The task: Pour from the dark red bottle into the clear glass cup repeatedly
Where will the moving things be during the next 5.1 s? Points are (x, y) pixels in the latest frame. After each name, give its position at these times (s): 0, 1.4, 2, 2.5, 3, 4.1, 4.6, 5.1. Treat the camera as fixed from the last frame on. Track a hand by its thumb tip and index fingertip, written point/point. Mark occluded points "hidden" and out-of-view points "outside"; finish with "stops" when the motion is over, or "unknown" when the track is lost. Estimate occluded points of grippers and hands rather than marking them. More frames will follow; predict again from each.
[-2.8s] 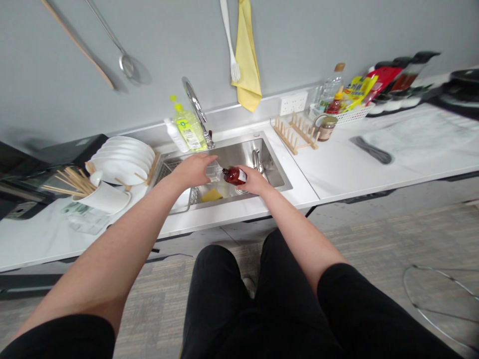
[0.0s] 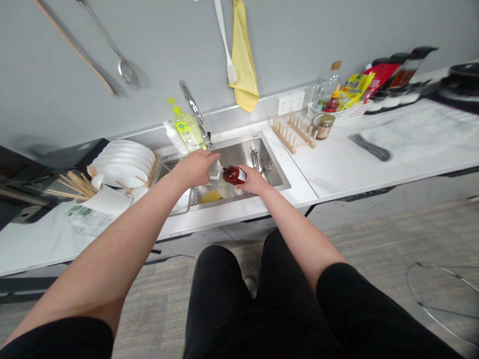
clear square container: (214, 170) (216, 166) (217, 166) (218, 165) (219, 164) (226, 158) stops
left hand: (205, 174)/(220, 155) (207, 172)/(223, 152) (208, 169)/(224, 151) (210, 169)/(226, 151) (211, 168)/(228, 151) (221, 162)/(237, 147) (224, 159)/(239, 147) (225, 157)/(240, 148)

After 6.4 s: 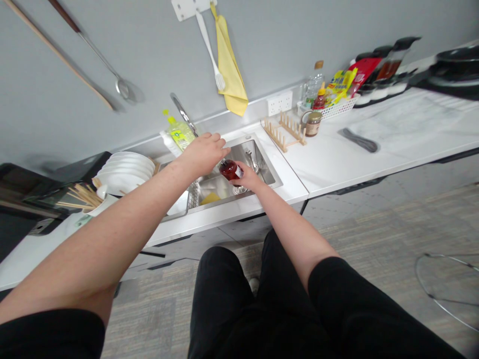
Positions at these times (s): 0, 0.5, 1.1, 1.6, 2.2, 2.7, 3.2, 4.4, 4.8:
dark red bottle: (231, 171) (229, 171) (230, 172) (232, 172) (239, 182) (238, 194) (223, 173) stops
clear square container: (221, 161) (215, 161) (206, 175) (202, 187) (202, 189) (204, 190) (195, 173) (203, 160) (207, 160)
left hand: (217, 163)/(232, 151) (209, 168)/(224, 148) (209, 182)/(200, 163) (207, 193)/(194, 183) (206, 194)/(195, 183) (208, 196)/(198, 183) (199, 181)/(188, 163) (197, 165)/(212, 153) (203, 162)/(214, 154)
right hand: (229, 183)/(230, 164) (228, 184)/(228, 164) (227, 184)/(228, 165) (227, 182)/(232, 162) (232, 195)/(239, 169) (231, 208)/(238, 182) (219, 185)/(223, 163) stops

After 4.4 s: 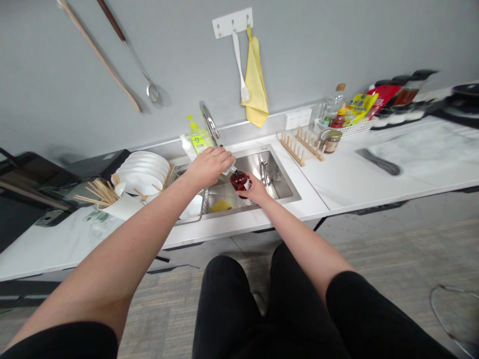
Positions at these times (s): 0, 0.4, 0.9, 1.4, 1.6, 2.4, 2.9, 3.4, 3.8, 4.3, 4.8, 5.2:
dark red bottle: (240, 182) (242, 182) (242, 181) (243, 181) (242, 182) (242, 181) (242, 182) (242, 182) (241, 182) (240, 184) (249, 193) (264, 209)
clear square container: (228, 168) (234, 168) (236, 169) (238, 169) (238, 170) hidden hidden hidden (233, 170) (216, 177) (200, 212) (205, 229)
left hand: (222, 172)/(238, 162) (228, 170)/(241, 163) (231, 166)/(246, 164) (231, 167)/(246, 166) (231, 169)/(247, 168) (232, 173)/(247, 171) (232, 173)/(246, 173) (232, 175)/(247, 173) (225, 170)/(243, 163) (220, 185)/(212, 166) (209, 219)/(199, 204) (213, 233)/(202, 217)
right hand: (236, 193)/(240, 175) (236, 193)/(241, 175) (236, 193)/(242, 175) (237, 193)/(242, 175) (236, 193)/(242, 174) (237, 193)/(242, 175) (236, 194)/(242, 175) (237, 193)/(242, 175) (236, 194)/(241, 175) (235, 196)/(240, 176) (244, 205)/(251, 181) (258, 220)/(263, 194)

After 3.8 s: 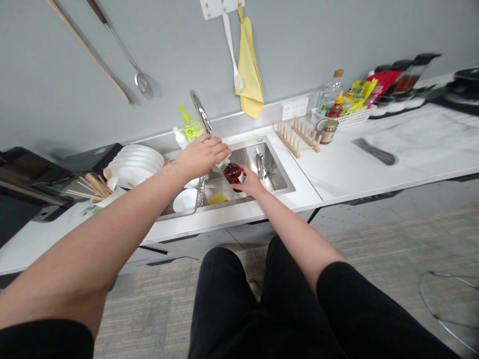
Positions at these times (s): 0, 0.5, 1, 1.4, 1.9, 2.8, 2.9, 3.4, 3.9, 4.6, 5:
dark red bottle: (234, 175) (233, 176) (241, 185) (256, 200) stops
clear square container: (223, 162) (207, 169) (191, 205) (197, 221) (199, 218) (196, 219) (196, 219) (201, 215) (204, 215) stops
white pump dispenser top: hidden (135, 227) (135, 227) (135, 227) (135, 227) (140, 223) (141, 223) (138, 226) (165, 216) (188, 202) (201, 204)
left hand: (217, 162)/(234, 155) (213, 178)/(204, 159) (202, 211)/(192, 197) (206, 225)/(196, 210) (207, 224)/(196, 207) (144, 225)/(133, 220) (144, 225)/(133, 220) (138, 231)/(133, 223) (155, 219)/(155, 215) (194, 206)/(190, 203) (204, 207)/(201, 201)
right hand: (229, 187)/(234, 168) (229, 188)/(234, 168) (236, 197)/(243, 173) (250, 211)/(256, 185) (249, 213)/(255, 186) (255, 214)/(258, 216) (231, 224)/(233, 220) (199, 227)/(198, 197) (201, 227)/(202, 202) stops

